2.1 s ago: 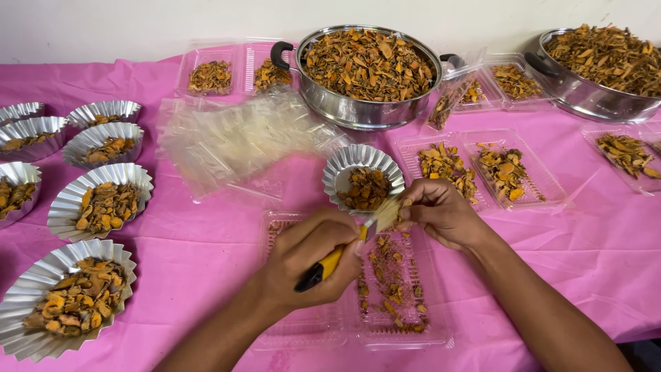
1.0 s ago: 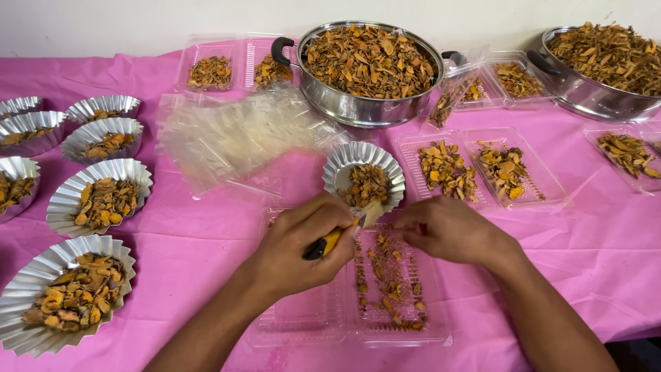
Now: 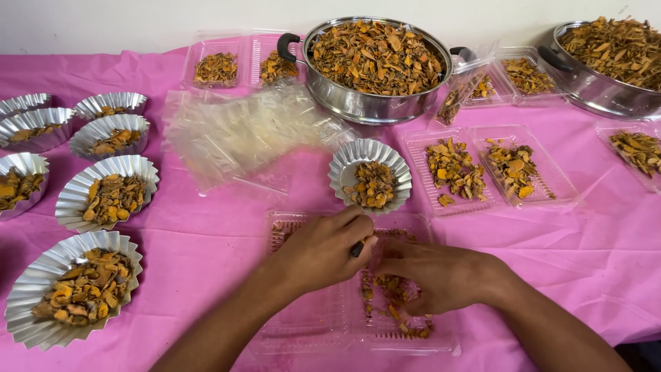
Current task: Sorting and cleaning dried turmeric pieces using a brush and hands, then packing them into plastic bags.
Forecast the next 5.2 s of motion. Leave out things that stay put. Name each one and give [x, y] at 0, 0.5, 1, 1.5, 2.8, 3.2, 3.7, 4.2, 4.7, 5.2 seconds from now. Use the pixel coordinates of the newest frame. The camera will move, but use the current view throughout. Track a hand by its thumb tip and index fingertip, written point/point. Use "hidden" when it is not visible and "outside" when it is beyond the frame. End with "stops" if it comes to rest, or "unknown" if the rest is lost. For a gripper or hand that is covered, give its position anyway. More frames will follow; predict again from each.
left hand: [372, 238]/[364, 238] [372, 238]/[364, 238] [372, 241]/[366, 239] [371, 243]/[364, 248] [374, 251]/[367, 257] [359, 235]/[350, 247] [368, 237]/[364, 240] [373, 255]/[367, 261] [369, 254]/[367, 256] [365, 261]/[378, 260]
right hand: [407, 312]/[374, 278] [399, 291]/[395, 292] [399, 290]/[381, 289] [399, 268]/[401, 271] [409, 233]/[398, 225] [385, 192]/[381, 169] [399, 214]/[399, 202] [399, 210]/[405, 213] stops

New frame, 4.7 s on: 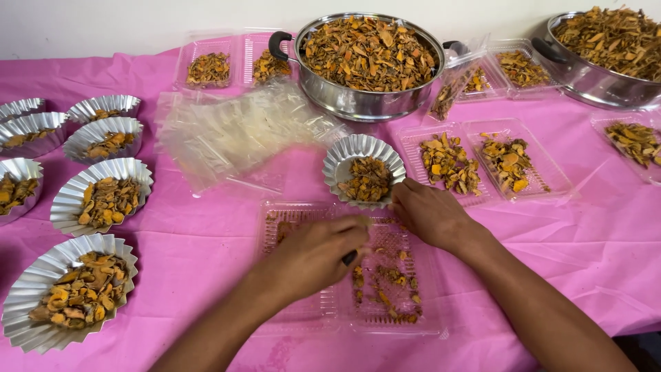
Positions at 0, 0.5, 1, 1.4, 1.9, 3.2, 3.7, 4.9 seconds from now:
yellow and black handled paintbrush: [353, 251] [361, 243] [387, 246] [395, 248] [393, 264] [401, 289] [409, 259] [410, 278]
left hand: [362, 251]/[360, 253] [358, 258]/[371, 257] [388, 253]/[398, 256] [389, 263]/[402, 265] [395, 279]/[406, 279] [408, 293]/[396, 286] [426, 262]/[405, 271] [437, 275]/[417, 279]
right hand: [395, 206]/[402, 208] [399, 208]/[398, 207] [398, 212]/[399, 213] [397, 213]/[396, 212] [397, 216]/[399, 212] [390, 213]/[396, 217] [394, 217]/[400, 217] [397, 220]/[391, 209]

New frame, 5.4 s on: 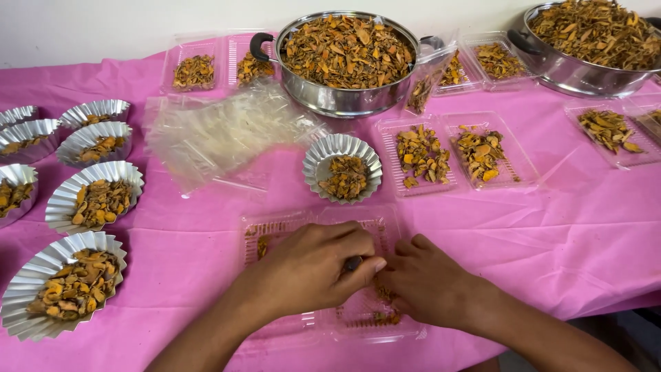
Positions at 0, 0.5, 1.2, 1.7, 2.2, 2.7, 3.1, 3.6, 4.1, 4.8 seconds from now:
yellow and black handled paintbrush: [353, 263] [350, 250] [329, 226] [324, 221] [314, 213] [313, 210] [329, 246] [348, 266] [337, 263] [315, 244]
left hand: [376, 262]/[357, 264] [365, 254]/[354, 258] [339, 214]/[334, 225] [330, 209]/[330, 221] [317, 202]/[319, 212] [319, 195]/[320, 206] [348, 239]/[344, 243] [363, 260]/[353, 262] [354, 253]/[345, 256] [328, 231]/[324, 246]
right hand: [397, 300]/[391, 287] [388, 282]/[391, 285] [369, 215]/[359, 210] [375, 212]/[368, 202] [378, 204]/[374, 194] [361, 176]/[352, 153] [398, 286]/[397, 275] [406, 279]/[400, 277] [390, 274]/[395, 273] [371, 219]/[363, 212]

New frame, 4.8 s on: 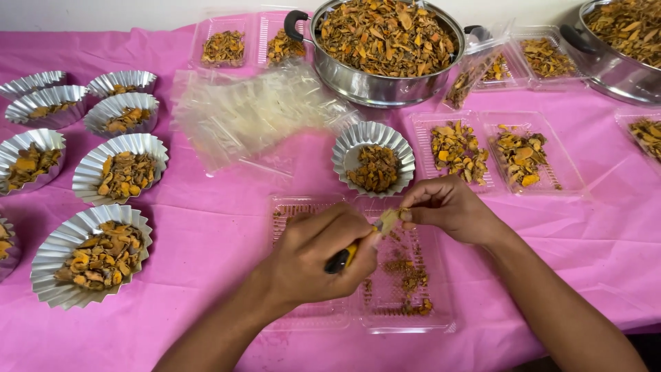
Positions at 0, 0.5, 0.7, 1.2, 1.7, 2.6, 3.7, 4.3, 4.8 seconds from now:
yellow and black handled paintbrush: [362, 243] [369, 234] [352, 234] [362, 251] [384, 267] [386, 269] [389, 273] [373, 262] [362, 230]
left hand: [377, 230]/[371, 245] [377, 223]/[372, 235] [367, 217]/[362, 231] [384, 236]/[376, 246] [398, 257]/[385, 253] [396, 257]/[385, 253] [388, 266]/[382, 261] [391, 249]/[379, 253] [371, 218]/[365, 231]
right hand: [405, 217]/[398, 209] [408, 209]/[404, 200] [403, 194]/[400, 188] [417, 250]/[426, 248] [426, 280]/[410, 277] [415, 312]/[403, 316] [428, 292]/[421, 297] [424, 258]/[421, 258] [412, 203]/[412, 197]

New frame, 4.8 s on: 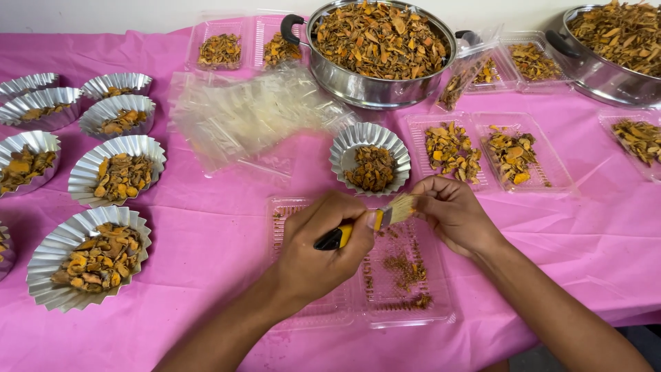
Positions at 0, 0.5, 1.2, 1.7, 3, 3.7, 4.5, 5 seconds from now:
yellow and black handled paintbrush: [364, 224] [357, 217] [389, 267] [365, 247] [389, 255] [317, 268] [208, 303] [213, 290]
clear clamshell tray with turmeric crumbs: [357, 261] [357, 261] [357, 261] [357, 261] [357, 261] [342, 250] [255, 262] [247, 257]
left hand: [372, 213]/[367, 226] [367, 202]/[362, 217] [403, 262]/[387, 262] [380, 231]/[377, 242] [408, 263]/[407, 248] [342, 320]/[344, 298] [233, 338]/[251, 308] [232, 332]/[255, 296]
right hand: [409, 201]/[409, 195] [392, 176]/[389, 167] [423, 287]/[425, 295] [404, 231]/[402, 238] [452, 267]/[454, 250] [421, 325]/[427, 285] [410, 332]/[410, 300] [420, 324]/[417, 294]

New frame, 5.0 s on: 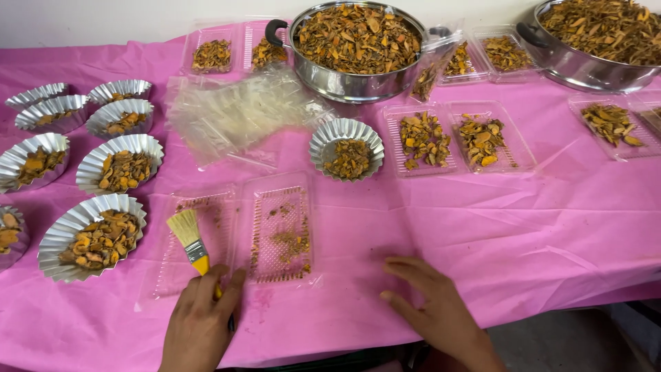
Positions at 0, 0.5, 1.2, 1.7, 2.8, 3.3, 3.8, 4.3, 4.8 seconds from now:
yellow and black handled paintbrush: [202, 266] [192, 270] [200, 266] [197, 273] [289, 287] [266, 256] [288, 257] [211, 327] [232, 286]
clear clamshell tray with turmeric crumbs: [236, 239] [229, 241] [232, 241] [230, 248] [311, 262] [309, 265] [316, 268] [306, 263] [313, 256]
clear clamshell tray filled with turmeric slices: [454, 138] [455, 140] [458, 217] [424, 227] [390, 207] [359, 221] [365, 220] [309, 252] [318, 249]
left hand: [221, 304]/[241, 270] [210, 308]/[232, 276] [221, 301]/[238, 276] [218, 308]/[236, 283] [336, 330]/[323, 305] [308, 291]/[304, 269] [303, 289]/[310, 279] [247, 352]/[252, 338] [270, 323]/[268, 309]
right hand: [388, 290]/[386, 265] [471, 178]/[454, 165] [483, 284]/[459, 259] [446, 291]/[428, 273] [419, 257]/[403, 253] [388, 272]/[370, 262] [431, 206]/[434, 221] [389, 230]/[389, 237] [391, 231]/[396, 200]

